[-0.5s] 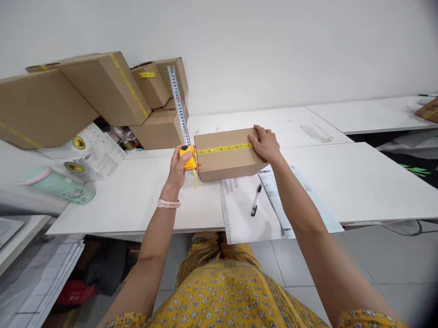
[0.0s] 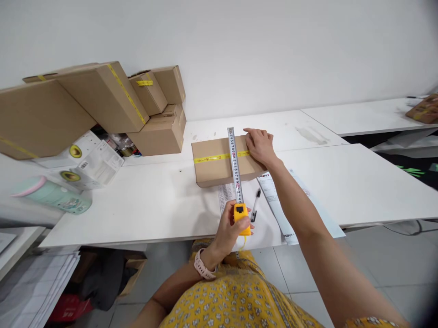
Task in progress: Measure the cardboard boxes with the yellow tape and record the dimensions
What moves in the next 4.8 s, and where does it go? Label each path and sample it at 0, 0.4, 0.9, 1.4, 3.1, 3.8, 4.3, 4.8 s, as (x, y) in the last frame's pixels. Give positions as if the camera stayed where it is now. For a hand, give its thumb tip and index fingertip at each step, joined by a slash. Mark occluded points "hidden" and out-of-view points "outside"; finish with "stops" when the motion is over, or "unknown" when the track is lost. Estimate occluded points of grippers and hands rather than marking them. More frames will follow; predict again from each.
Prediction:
yellow tape measure: (242, 218) (244, 224) (250, 224) (251, 224) (222, 216) (224, 223) (217, 151) (214, 153)
black pen: (256, 205) (256, 205) (256, 205) (256, 205) (256, 205) (256, 205) (255, 204) (274, 202)
left hand: (250, 217)/(243, 207) (253, 220)/(245, 211) (259, 223)/(250, 212) (262, 223)/(251, 213) (230, 229)/(226, 206) (232, 237)/(222, 203) (218, 159)/(218, 142) (234, 215)/(234, 201)
right hand: (249, 138)/(243, 131) (247, 144)/(235, 132) (240, 146)/(230, 138) (239, 148)/(229, 137) (282, 155)/(275, 141) (246, 204)/(245, 211) (252, 199)/(255, 193) (263, 202)/(258, 197)

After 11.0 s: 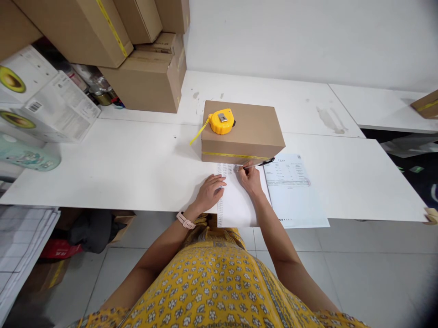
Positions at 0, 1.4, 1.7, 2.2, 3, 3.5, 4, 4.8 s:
yellow tape measure: (222, 121) (222, 121) (222, 121) (222, 121) (222, 121) (221, 121) (246, 139) (177, 115)
black pen: (258, 164) (258, 164) (258, 164) (258, 164) (262, 185) (251, 185) stops
left hand: (221, 189)/(226, 187) (221, 189)/(226, 187) (221, 189)/(226, 187) (221, 189)/(226, 188) (221, 189)/(226, 188) (224, 131)/(217, 111) (252, 150)/(248, 120) (177, 101)/(180, 111)
right hand: (240, 168)/(244, 171) (241, 168)/(244, 170) (241, 168)/(244, 170) (241, 168)/(244, 170) (259, 177)/(255, 172) (263, 181)/(257, 171) (279, 156)/(269, 146) (290, 119)/(296, 120)

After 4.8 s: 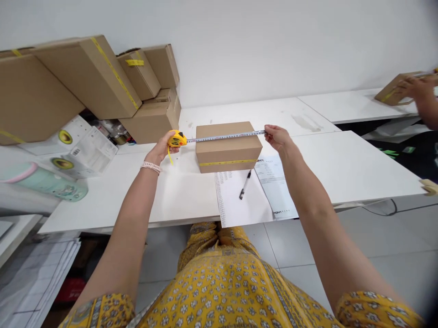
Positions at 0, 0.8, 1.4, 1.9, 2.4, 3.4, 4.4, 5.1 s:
small cardboard box with yellow tape stripe: (227, 147) (227, 147) (227, 147) (227, 147) (227, 147) (227, 147) (223, 140) (221, 140)
yellow tape measure: (177, 140) (184, 139) (230, 168) (233, 161) (237, 168) (190, 169) (182, 147) (213, 190)
left hand: (175, 130)/(179, 136) (185, 130)/(186, 136) (232, 164)/(235, 165) (237, 150)/(236, 156) (244, 158)/(238, 164) (195, 166)/(190, 160) (190, 146)/(182, 137) (219, 186)/(218, 178)
right hand: (262, 127)/(267, 127) (251, 132)/(256, 136) (225, 119)/(227, 124) (221, 120)/(226, 125) (222, 121)/(227, 125) (256, 146)/(249, 149) (247, 129)/(249, 118) (238, 121)/(235, 122)

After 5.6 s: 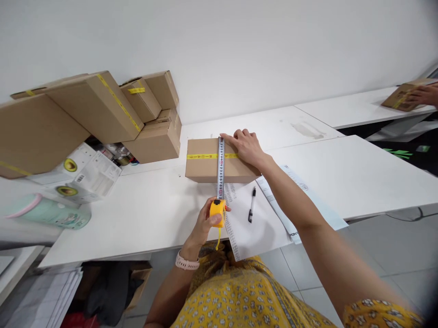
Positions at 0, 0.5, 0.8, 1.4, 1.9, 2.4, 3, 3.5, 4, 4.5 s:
small cardboard box with yellow tape stripe: (222, 160) (222, 161) (222, 162) (223, 173) (225, 185) (225, 185) (225, 185) (223, 175) (231, 160) (231, 156)
yellow tape measure: (217, 213) (222, 216) (222, 217) (202, 220) (223, 251) (229, 238) (211, 189) (213, 178) (223, 157) (220, 157)
left hand: (221, 214)/(221, 202) (227, 219)/(225, 204) (227, 219)/(225, 204) (212, 233)/(202, 202) (230, 274)/(227, 229) (237, 257)/(226, 218) (218, 197)/(209, 174) (223, 192)/(219, 173) (230, 171)/(227, 153) (234, 212)/(230, 196)
right hand: (232, 143)/(221, 135) (230, 143)/(219, 138) (229, 145)/(219, 138) (233, 156)/(229, 150) (274, 177)/(265, 162) (248, 218)/(243, 206) (258, 208)/(258, 212) (256, 205)/(256, 199) (257, 203)/(256, 195) (267, 212)/(257, 210)

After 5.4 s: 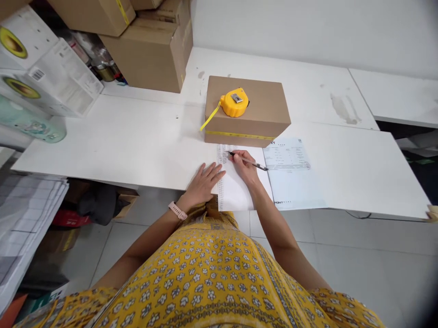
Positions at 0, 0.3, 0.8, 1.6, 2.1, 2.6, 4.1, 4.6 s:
black pen: (248, 161) (247, 145) (240, 141) (240, 144) (241, 145) stops

